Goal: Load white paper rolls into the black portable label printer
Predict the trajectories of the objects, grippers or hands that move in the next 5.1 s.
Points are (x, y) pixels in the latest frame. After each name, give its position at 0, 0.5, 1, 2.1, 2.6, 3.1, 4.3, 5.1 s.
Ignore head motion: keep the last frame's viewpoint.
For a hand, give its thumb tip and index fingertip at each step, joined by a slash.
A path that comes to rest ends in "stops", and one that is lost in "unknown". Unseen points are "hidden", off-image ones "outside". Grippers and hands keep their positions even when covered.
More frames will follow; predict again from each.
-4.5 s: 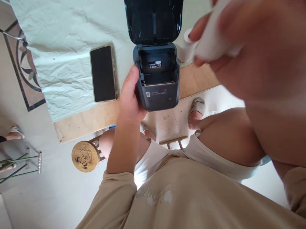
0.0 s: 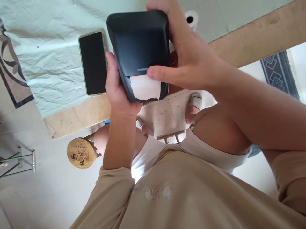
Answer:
black portable label printer: (140, 56) (140, 58) (150, 61) (147, 63) (149, 62) (145, 62) (150, 65) (150, 64)
thin white paper roll with wide core: (145, 87) (143, 90) (153, 63) hidden hidden hidden hidden (216, 3)
thick white paper roll with narrow core: (191, 20) (191, 20) (191, 20) (191, 20) (191, 20) (183, 30) (166, 42) (153, 58)
right hand: (149, 70)/(143, 13) (151, 77)/(145, 15) outside/(162, 16) unknown

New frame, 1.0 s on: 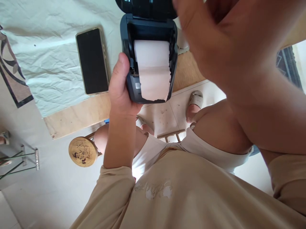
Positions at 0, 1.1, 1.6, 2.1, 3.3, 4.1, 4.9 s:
thin white paper roll with wide core: (152, 60) hidden hidden hidden hidden outside outside
thick white paper roll with narrow core: (182, 37) (182, 37) (182, 37) (184, 24) (165, 36) (151, 55) (155, 65)
left hand: (112, 51)/(146, 52) (118, 44)/(150, 45) (119, 46)/(148, 49) (110, 42)/(143, 42) (112, 42)/(145, 47) (123, 47)/(145, 50) (147, 66)/(141, 53)

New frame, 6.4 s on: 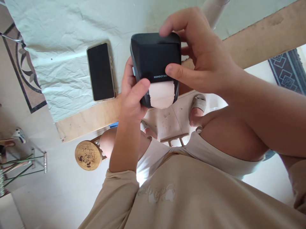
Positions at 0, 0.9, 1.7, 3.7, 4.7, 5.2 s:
thick white paper roll with narrow core: (162, 94) (159, 95) (157, 98) (213, 27) (189, 48) (189, 48)
left hand: (144, 75)/(144, 57) (136, 64)/(145, 56) (127, 60)/(141, 63) (132, 52)/(155, 61) (132, 56)/(150, 65) (134, 58)/(149, 60)
right hand: (168, 73)/(158, 42) (162, 76)/(155, 34) (164, 86)/(149, 38) (190, 23)/(188, 16) unknown

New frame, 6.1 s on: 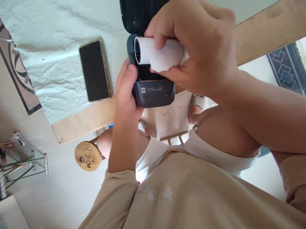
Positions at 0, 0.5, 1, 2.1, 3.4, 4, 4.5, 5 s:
black portable label printer: (152, 74) (152, 74) (148, 72) (154, 70) (151, 70) (151, 69) (150, 69) (152, 64)
thin white paper roll with wide core: (159, 53) (155, 57) (147, 73) (157, 77) (156, 98) (157, 98) (155, 96) (154, 77)
left hand: (129, 51)/(146, 56) (128, 56)/(145, 59) (140, 66)/(146, 66) (153, 85)/(142, 61) (131, 74)/(143, 56) (127, 59)/(145, 54) (121, 57)/(139, 60) (119, 49)/(145, 60)
right hand: (159, 56)/(154, 45) (162, 60)/(148, 54) (150, 90)/(154, 92) unknown

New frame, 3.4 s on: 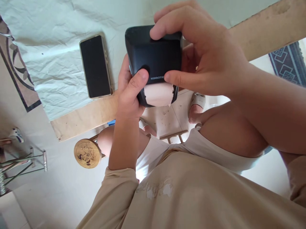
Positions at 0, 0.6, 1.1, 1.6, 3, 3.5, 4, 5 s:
black portable label printer: (154, 65) (155, 64) (153, 63) (155, 58) (153, 64) stops
thin white paper roll with wide core: (159, 94) (161, 94) (160, 91) (161, 71) hidden hidden (218, 7) (218, 7)
thick white paper roll with narrow core: (189, 37) (189, 37) (189, 37) (189, 37) (189, 37) (189, 37) (189, 37) (203, 28)
left hand: (134, 69)/(146, 50) (131, 52)/(148, 48) (123, 51)/(142, 54) (122, 42)/(148, 54) (125, 50)/(145, 50) (128, 50)/(145, 50) (131, 52)/(143, 49) (129, 50)/(144, 49)

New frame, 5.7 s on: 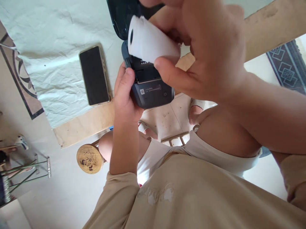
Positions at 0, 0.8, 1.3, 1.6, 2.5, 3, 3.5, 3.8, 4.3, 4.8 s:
black portable label printer: (149, 76) (148, 79) (149, 76) (150, 77) (147, 76) (148, 74) (150, 75) (146, 70) (148, 71) (149, 73)
thick white paper roll with narrow core: (153, 42) (151, 69) (153, 57) (151, 59) (149, 77) (153, 80) (155, 83) (157, 93) (156, 99) (156, 98)
left hand: (124, 61)/(138, 58) (129, 63)/(138, 62) (129, 65)/(139, 60) (130, 66)/(138, 62) (129, 65)/(140, 67) (150, 84)/(140, 63) (150, 84)/(141, 62) (146, 75)/(139, 64) (132, 71)/(139, 59) (133, 67)/(141, 58)
right hand: (159, 59)/(137, 24) (159, 74)/(140, 65) (163, 63)/(150, 53) (154, 56)/(150, 56) (157, 74)/(157, 85) (154, 80)/(154, 63) (173, 19)/(168, 3) (167, 71)/(158, 63) (160, 75)/(149, 33) (156, 81)/(149, 38)

